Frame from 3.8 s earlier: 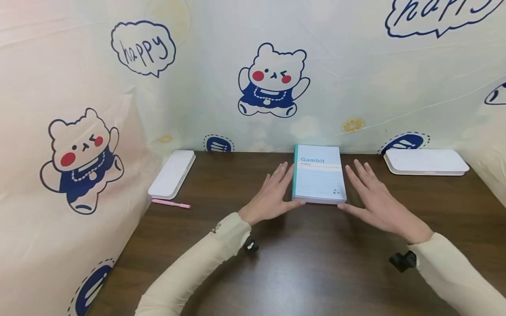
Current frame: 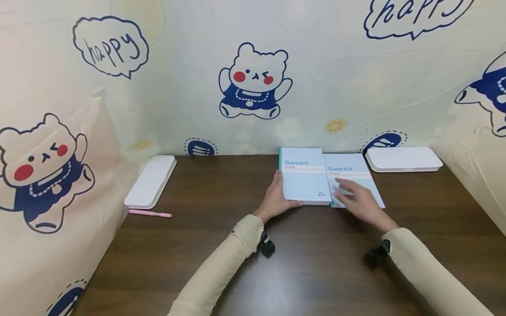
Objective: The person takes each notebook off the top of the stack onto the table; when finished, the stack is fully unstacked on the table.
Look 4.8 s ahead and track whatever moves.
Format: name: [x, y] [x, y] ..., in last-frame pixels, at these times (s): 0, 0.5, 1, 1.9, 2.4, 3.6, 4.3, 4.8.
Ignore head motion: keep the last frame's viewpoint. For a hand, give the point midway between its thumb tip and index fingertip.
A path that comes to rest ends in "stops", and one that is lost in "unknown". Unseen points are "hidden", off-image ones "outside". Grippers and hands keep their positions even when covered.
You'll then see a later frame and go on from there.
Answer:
blue Gambit notebook: [304, 175] [305, 174] [307, 172] [303, 171] [250, 173] [261, 177] [262, 182] [262, 182]
left hand: [286, 185] [287, 185] [288, 183] [271, 172] [222, 176] [233, 183] [266, 179] [284, 188]
right hand: [329, 187] [312, 193] stops

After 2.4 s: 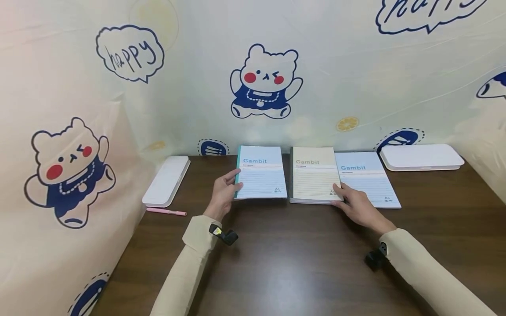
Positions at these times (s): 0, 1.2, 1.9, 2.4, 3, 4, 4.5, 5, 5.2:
blue Gambit notebook: [261, 172] [271, 175] stops
cream Gambit notebook: [315, 173] [315, 173] [315, 173] [317, 173] [317, 171] [285, 165] [234, 179] [227, 182] [222, 182]
left hand: [234, 175] [244, 182] [277, 178] [295, 187] [297, 179] [256, 173] [208, 189] [202, 193] [196, 192]

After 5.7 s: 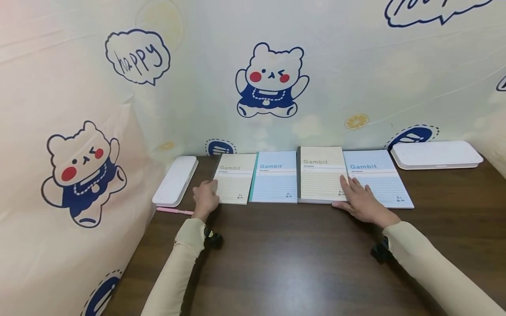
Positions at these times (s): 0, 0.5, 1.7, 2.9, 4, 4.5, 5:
cream Gambit notebook: [323, 173] [323, 173] [323, 173] [275, 179] [216, 246] stops
left hand: [207, 188] [214, 182] [303, 186] [251, 183] [190, 254] [228, 215] [299, 177]

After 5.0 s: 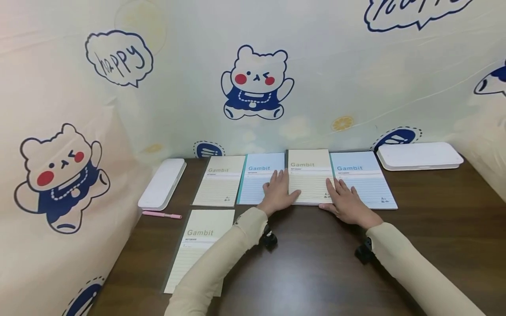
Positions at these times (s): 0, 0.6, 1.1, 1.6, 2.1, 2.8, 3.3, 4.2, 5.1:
cream Gambit notebook: [309, 176] [310, 175] [310, 173] [264, 194] [256, 251] [259, 249] stops
left hand: [286, 179] [287, 176] [289, 169] [240, 194] [231, 252] [234, 254] [236, 255] [279, 195] [288, 191]

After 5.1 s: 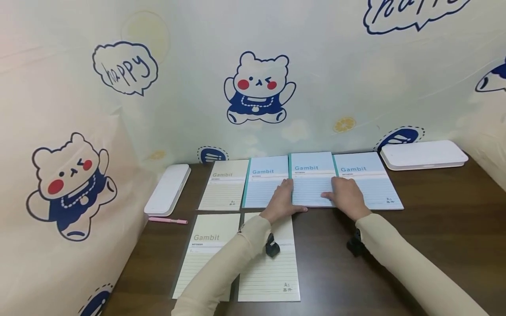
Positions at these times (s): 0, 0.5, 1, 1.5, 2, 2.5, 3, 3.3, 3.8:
blue Gambit notebook: [313, 179] [314, 179] [316, 177] [338, 182] [344, 248] [332, 254] stops
right hand: [321, 193] [327, 186] [322, 178] [348, 181] [355, 247] [342, 257] [338, 266] [335, 254] [315, 188]

